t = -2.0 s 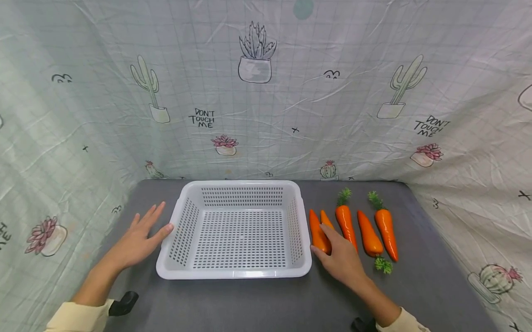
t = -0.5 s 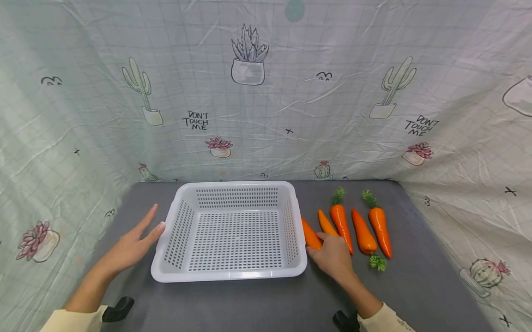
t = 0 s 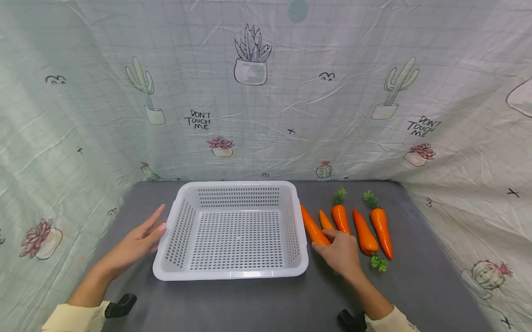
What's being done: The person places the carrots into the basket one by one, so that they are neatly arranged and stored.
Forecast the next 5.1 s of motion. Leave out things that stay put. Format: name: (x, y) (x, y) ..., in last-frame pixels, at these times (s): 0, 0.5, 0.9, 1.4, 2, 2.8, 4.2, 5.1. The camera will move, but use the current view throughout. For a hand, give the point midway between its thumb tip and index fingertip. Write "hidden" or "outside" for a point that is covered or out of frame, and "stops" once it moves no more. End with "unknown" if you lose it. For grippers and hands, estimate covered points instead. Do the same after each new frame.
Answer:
orange toy carrot with green leaves: (316, 232) (319, 225) (320, 220) (318, 214) (312, 209) (300, 202) (279, 195) (266, 194)
left hand: (161, 216) (165, 217) (169, 221) stops
right hand: (316, 238) (322, 230) (322, 227) (322, 223) (316, 217) (307, 209) (288, 199) (276, 197)

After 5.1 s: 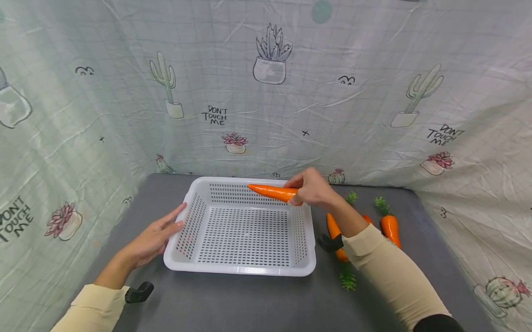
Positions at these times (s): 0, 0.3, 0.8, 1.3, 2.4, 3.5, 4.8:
orange toy carrot with green leaves: (277, 193) (270, 192) (261, 192) (257, 192) (249, 195) (248, 199) (248, 201)
right hand: (286, 197) (280, 196) (271, 195) (265, 196) (256, 198) (256, 202) (255, 204)

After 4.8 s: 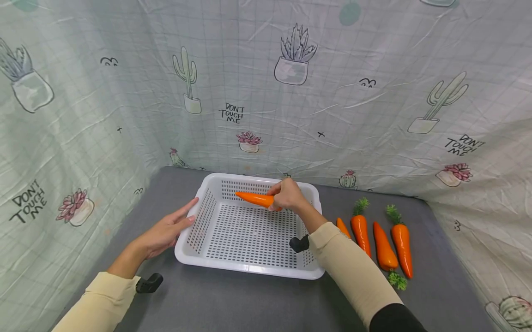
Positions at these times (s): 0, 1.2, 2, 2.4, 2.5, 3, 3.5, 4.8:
orange toy carrot with green leaves: (259, 199) (255, 203) (255, 205) (255, 206) (255, 205) (256, 207) (256, 207) (260, 212)

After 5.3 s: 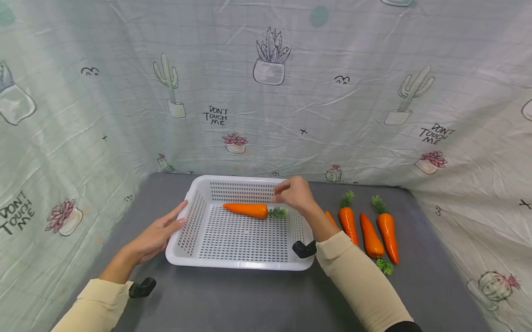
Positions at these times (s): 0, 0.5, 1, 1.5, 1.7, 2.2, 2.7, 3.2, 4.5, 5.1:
light orange toy carrot with green leaves: (330, 219) (330, 219) (330, 219) (330, 219) (330, 219) (330, 219) (330, 219) (337, 237) (337, 231) (336, 227)
right hand: (270, 196) (288, 196) (308, 200) (326, 213) (331, 218) (336, 226) (337, 234) (332, 237) (335, 236) (335, 233)

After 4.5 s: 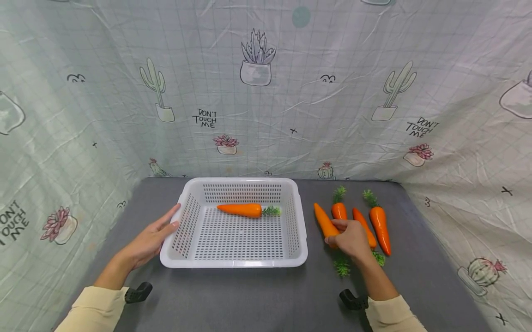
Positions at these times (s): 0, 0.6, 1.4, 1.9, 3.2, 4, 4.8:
light orange toy carrot with green leaves: (327, 227) (326, 223) (324, 219) (321, 216) (310, 211) (298, 208) (284, 207)
right hand: (328, 232) (327, 229) (326, 225) (323, 223) (312, 217) (301, 215) (288, 213)

